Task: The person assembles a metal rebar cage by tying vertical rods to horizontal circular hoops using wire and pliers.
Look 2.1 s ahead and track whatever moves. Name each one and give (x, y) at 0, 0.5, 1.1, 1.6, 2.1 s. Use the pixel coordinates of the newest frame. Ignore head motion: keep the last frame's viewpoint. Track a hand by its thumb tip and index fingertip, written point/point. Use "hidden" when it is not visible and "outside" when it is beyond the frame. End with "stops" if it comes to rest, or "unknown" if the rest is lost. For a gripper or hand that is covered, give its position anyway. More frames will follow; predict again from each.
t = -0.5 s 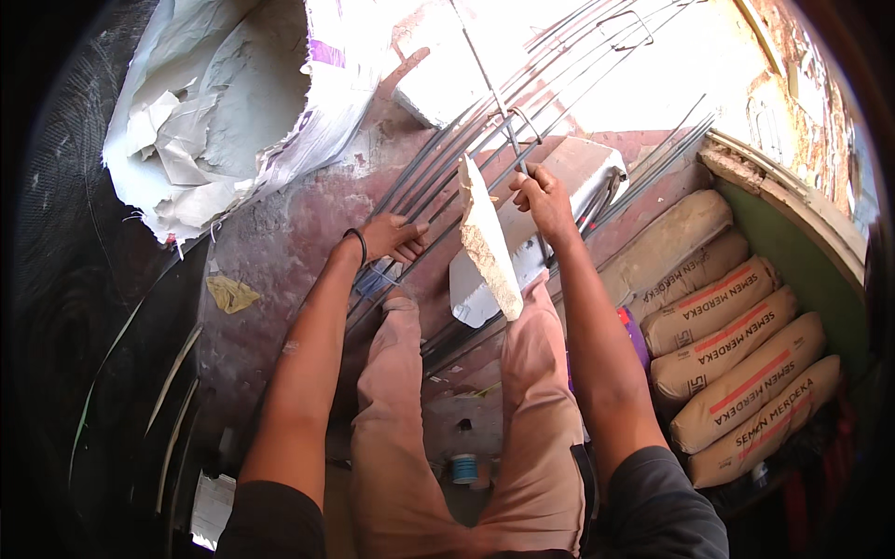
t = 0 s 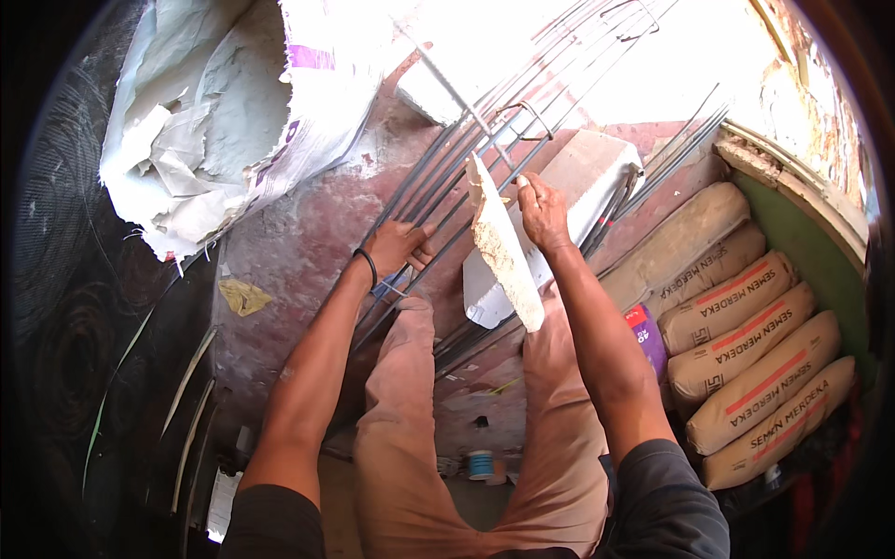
broken stone slab: (502, 245) (502, 245) (500, 216) (512, 210) (514, 208)
short steel rod: (464, 105) (481, 121) (468, 136) stops
long rebar cage with hoops: (489, 145) (484, 146) (465, 182) (477, 175) (473, 183)
left hand: (433, 227)/(427, 250) (438, 229)/(429, 234) (422, 264)/(420, 207) (405, 253)/(410, 217) (409, 259)/(415, 246)
right hand: (528, 176)/(520, 179) (543, 192)/(540, 182) (475, 280)/(502, 226) (508, 264)/(522, 217) (507, 265)/(520, 225)

